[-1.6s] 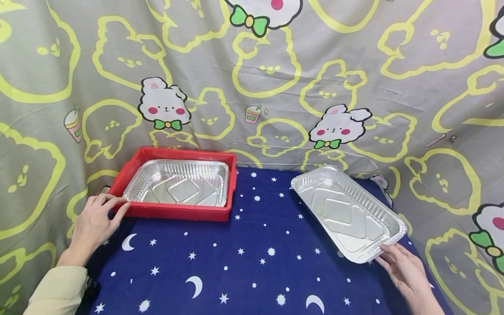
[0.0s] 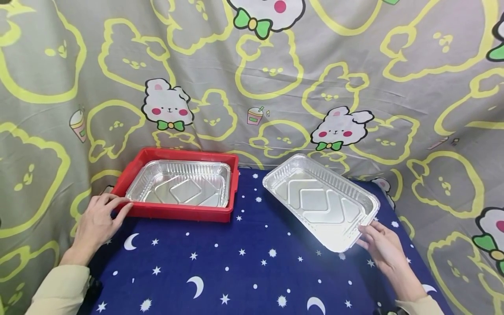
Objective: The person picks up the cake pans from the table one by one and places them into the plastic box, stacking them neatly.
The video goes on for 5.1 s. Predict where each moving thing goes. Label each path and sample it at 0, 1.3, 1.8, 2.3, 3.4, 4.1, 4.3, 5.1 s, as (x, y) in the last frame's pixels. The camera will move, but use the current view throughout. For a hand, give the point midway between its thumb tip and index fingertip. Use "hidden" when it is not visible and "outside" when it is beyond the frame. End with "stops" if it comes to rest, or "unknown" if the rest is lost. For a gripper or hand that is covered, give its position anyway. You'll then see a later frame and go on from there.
silver foil cake pan: (320, 201) (292, 179) (275, 176) (262, 174) (229, 173) (212, 171) (207, 172) (193, 174)
right hand: (362, 225) (339, 196) (324, 190) (309, 185) (277, 179) (258, 172) (253, 171) (237, 170)

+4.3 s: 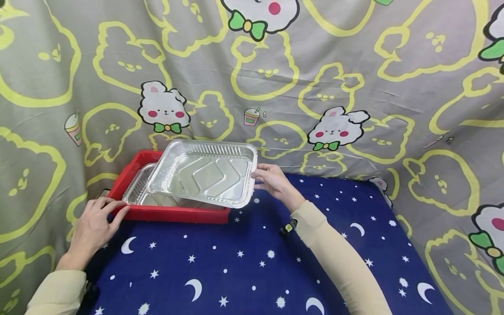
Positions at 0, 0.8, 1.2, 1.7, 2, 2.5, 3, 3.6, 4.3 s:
silver foil cake pan: (204, 173) (190, 176) (185, 176) (178, 179) (176, 179) stops
right hand: (250, 172) (234, 171) (229, 171) (222, 173) stops

